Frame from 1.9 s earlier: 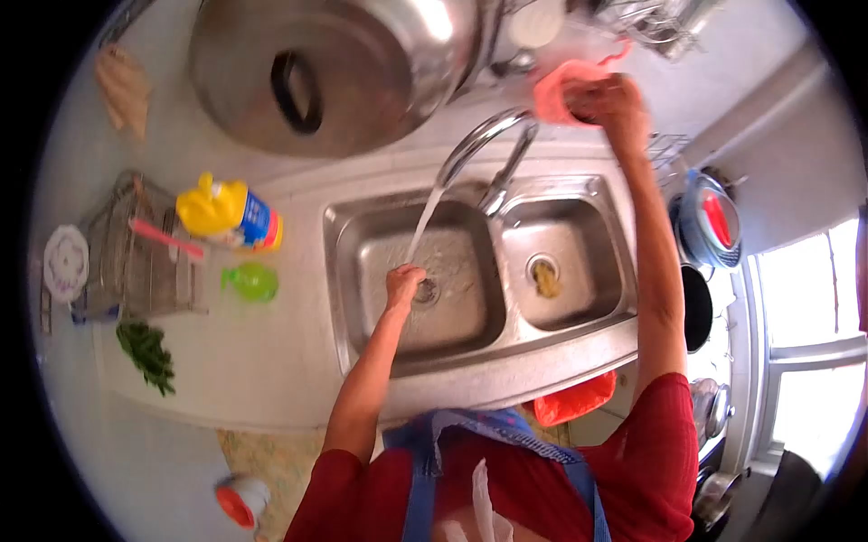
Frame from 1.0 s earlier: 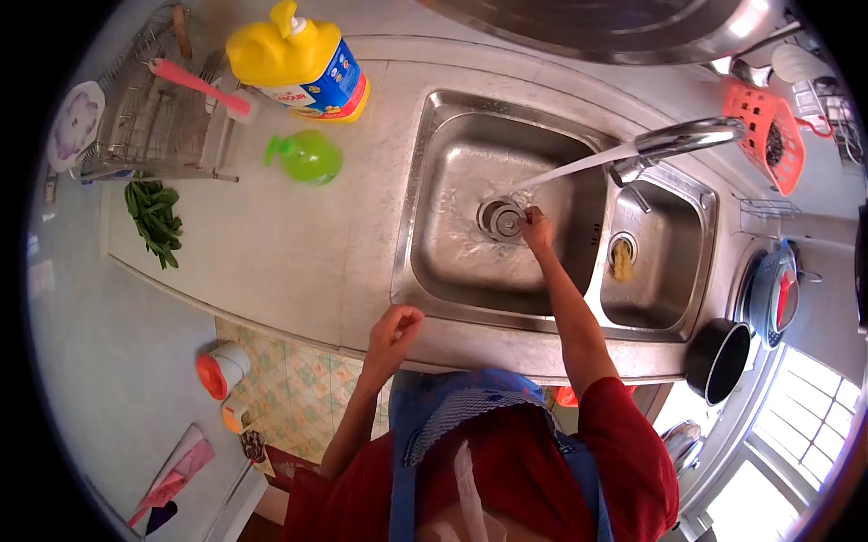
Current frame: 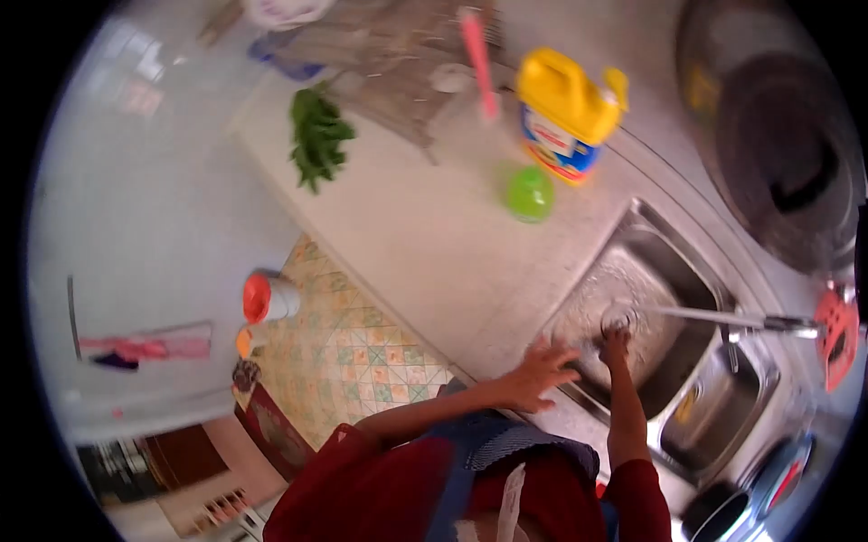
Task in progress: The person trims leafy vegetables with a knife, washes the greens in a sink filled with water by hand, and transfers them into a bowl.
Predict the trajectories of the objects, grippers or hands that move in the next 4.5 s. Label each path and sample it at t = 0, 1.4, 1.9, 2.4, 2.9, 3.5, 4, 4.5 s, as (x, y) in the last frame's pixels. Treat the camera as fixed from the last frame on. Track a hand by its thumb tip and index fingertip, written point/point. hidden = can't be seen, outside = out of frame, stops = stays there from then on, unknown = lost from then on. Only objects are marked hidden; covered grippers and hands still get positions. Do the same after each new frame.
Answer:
head of long-leaf lettuce: (315, 127) (326, 135) (234, 163) (357, 230) (351, 213) (380, 210) (456, 345) (556, 482)
head of long-leaf lettuce: (325, 144) (353, 156) (261, 201) (390, 260) (377, 262) (424, 279) (414, 271) (414, 271)
left hand: (552, 401)/(575, 376) (318, 118)/(294, 120) (233, 176)/(235, 162) (324, 270)/(320, 212) (320, 223)/(358, 192) (337, 218)/(380, 199) (435, 383)/(478, 368) (532, 518)/(627, 459)
right hand: (600, 347)/(612, 327) (500, 316)/(510, 305) (508, 326)/(531, 312) (326, 268)/(403, 236) (385, 270)/(413, 245) (461, 306)/(482, 295) (561, 424)/(589, 380) outside/(637, 514)

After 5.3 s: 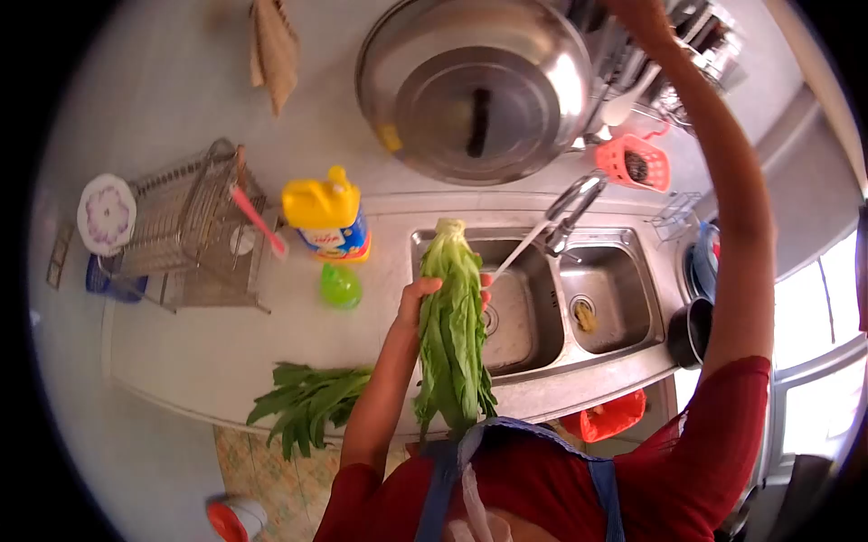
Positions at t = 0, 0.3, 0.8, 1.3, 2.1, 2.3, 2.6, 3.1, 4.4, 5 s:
head of long-leaf lettuce: (452, 325) (444, 323) (564, 352) (622, 431) (611, 452) (608, 457) (613, 456) (607, 457) (675, 410) (640, 381)
small knife with wooden handle: hidden hidden (696, 292) (659, 425) (647, 445) (641, 447) (636, 443) (633, 448) hidden hidden
left hand: (436, 284)/(473, 257) (428, 282)/(462, 258) (584, 343)/(585, 318) (638, 430)/(639, 403) (627, 449)/(630, 428) (626, 453)/(625, 448) (631, 442)/(631, 448) (629, 448)/(628, 447) (684, 449)/(685, 412) (653, 412)/(644, 369)
right hand: (604, 4)/outside outside (690, 302)/(681, 284) (667, 429)/(657, 412) (654, 441)/(636, 431) (645, 441)/(632, 432) (641, 438)/(628, 432) (637, 440)/(628, 438) (687, 386)/(666, 376) (638, 412)/(652, 393)

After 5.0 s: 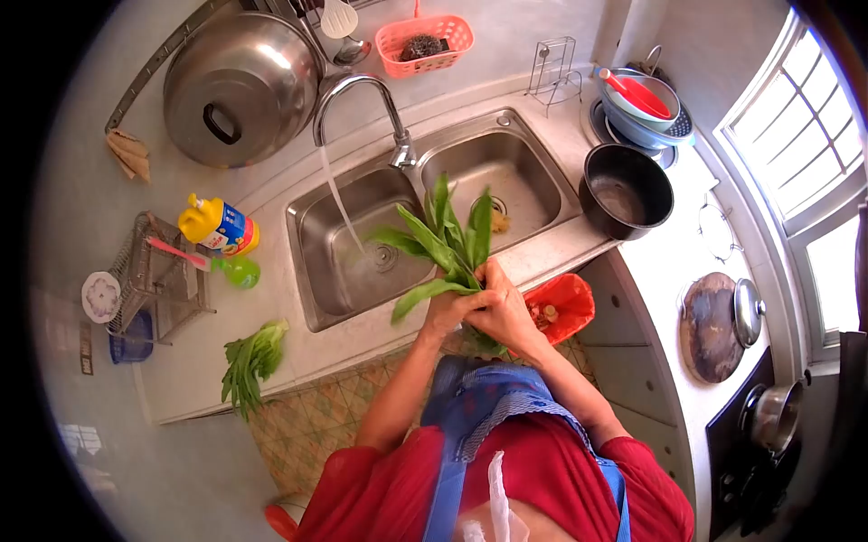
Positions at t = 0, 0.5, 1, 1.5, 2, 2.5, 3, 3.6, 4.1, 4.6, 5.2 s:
head of long-leaf lettuce: (452, 264) (462, 295) (508, 319) (515, 323) (532, 336) (497, 367) (444, 334) (426, 342) (411, 333) (406, 297) (299, 255)
small knife with wooden handle: hidden (561, 259) (518, 303) (576, 334) (564, 330) (566, 338) (589, 337) (585, 340) (566, 337) (484, 316) (350, 271)
left hand: (493, 303)/(474, 249) (487, 299)/(493, 301) (520, 335)/(516, 316) (531, 316)/(534, 323) (544, 338)/(537, 345) (520, 350)/(517, 360) (450, 298)/(462, 309) (378, 284)/(402, 286) (331, 282)/(347, 281) (312, 275)/(315, 272) (294, 311)/(335, 302)
right hand: (464, 306)/(481, 277) (548, 260)/(540, 243) (527, 314)/(521, 292) (581, 325)/(568, 301) (572, 318)/(569, 331) (546, 341)/(540, 320) (550, 336)/(572, 303) (558, 334)/(572, 325) (553, 329)/(566, 307) (495, 285)/(468, 289) (328, 269)/(340, 252)

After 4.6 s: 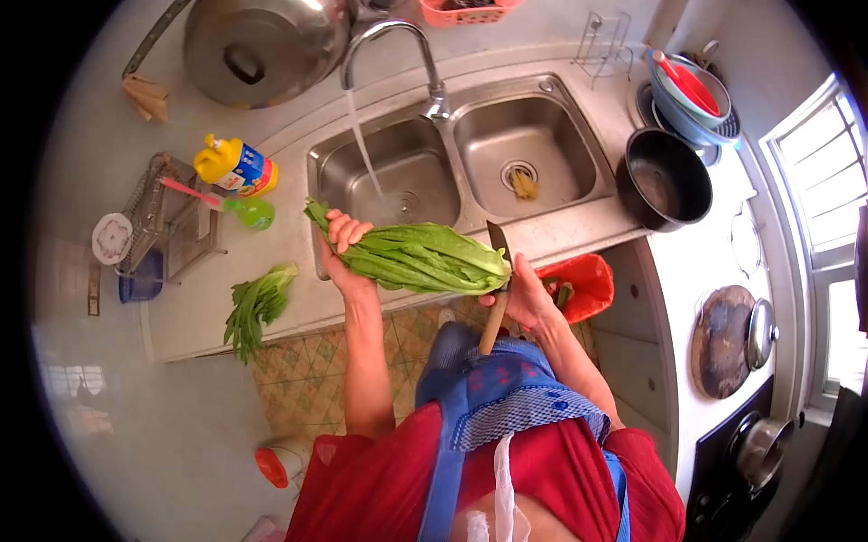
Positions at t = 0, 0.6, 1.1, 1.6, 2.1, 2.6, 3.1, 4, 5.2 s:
head of long-leaf lettuce: (418, 256) (311, 200) (301, 195) (287, 205) (287, 202) (288, 198) (304, 207) (293, 206) (296, 229)
small knife with wooden handle: (499, 287) (362, 222) (345, 246) (298, 229) (303, 229) (316, 235) (323, 232) (336, 225) (302, 242)
left hand: (321, 223)/(324, 220) (300, 258)/(344, 252) (290, 193)/(300, 187) (268, 199)/(291, 191) (272, 193)/(294, 187) (283, 197)/(300, 193) (291, 205)/(310, 197) (281, 210)/(297, 192) (320, 253)/(283, 211)
right hand: (515, 256)/(486, 255) (340, 218)/(355, 201) (342, 223)/(342, 218) (306, 241)/(297, 227) (309, 238)/(300, 224) (322, 239)/(315, 230) (329, 234)/(322, 223) (348, 232)/(345, 221) (293, 259)/(281, 230)

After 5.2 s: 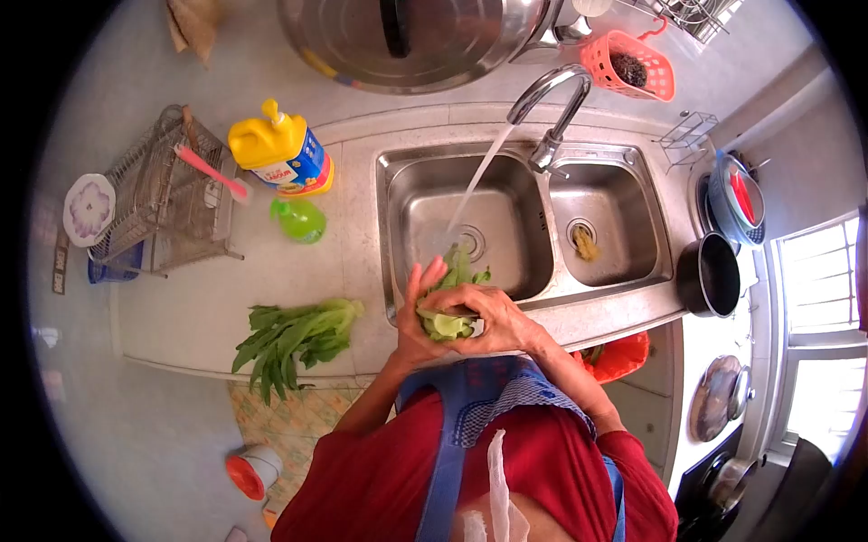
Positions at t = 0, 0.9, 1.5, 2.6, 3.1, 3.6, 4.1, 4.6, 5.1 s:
head of long-leaf lettuce: (452, 301) (446, 262) (447, 260) (445, 268) (446, 266) (487, 279) (462, 286) (464, 267) (442, 239)
small knife with wooden handle: (475, 327) (486, 274) (485, 274) hidden (499, 288) (531, 322) (528, 308) (540, 297) (569, 157)
left hand: (474, 331)/(419, 265) (464, 275)/(443, 241) (463, 274)/(444, 241) (468, 280)/(432, 222) (487, 269)/(440, 209) (487, 305)/(476, 243) (466, 297)/(474, 268) (472, 276)/(466, 250) (456, 272)/(448, 218)
right hand: (452, 342)/(440, 303) (502, 295)/(500, 280) (500, 298)/(497, 281) (488, 299)/(492, 289) (488, 291)/(492, 257) (513, 301)/(512, 282) (515, 312)/(511, 305) (525, 298)/(523, 295) (564, 169)/(571, 165)

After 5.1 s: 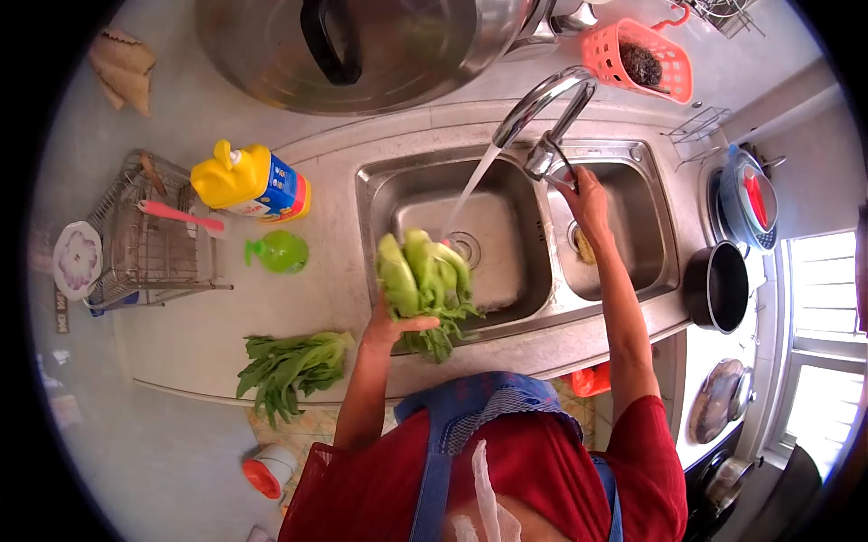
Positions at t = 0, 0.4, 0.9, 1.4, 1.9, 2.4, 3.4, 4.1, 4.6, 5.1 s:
head of long-leaf lettuce: (423, 287) (397, 275) (445, 258) (436, 246) (436, 247) (409, 261) (444, 242) (456, 240) (454, 247) (461, 238)
small knife with wooden handle: (570, 169) (563, 179) (523, 257) (481, 238) hidden hidden (475, 244) (482, 216) (493, 223) (494, 227)
left hand: (439, 324)/(429, 263) (400, 310)/(413, 254) (457, 257)/(451, 243) (448, 245)/(444, 230) (446, 251)/(444, 230) (445, 242)/(440, 227) (458, 241)/(448, 233) (462, 256)/(459, 220) (458, 265)/(464, 242) (457, 251)/(454, 242)
right hand: (564, 183)/(571, 179) (565, 181)/(570, 176) (522, 238)/(516, 226) (479, 241)/(475, 225) (474, 256)/(476, 246) (469, 255)/(473, 251) (466, 251)/(471, 246) (470, 224)/(472, 221) (480, 223)/(477, 220) (493, 231)/(492, 224)

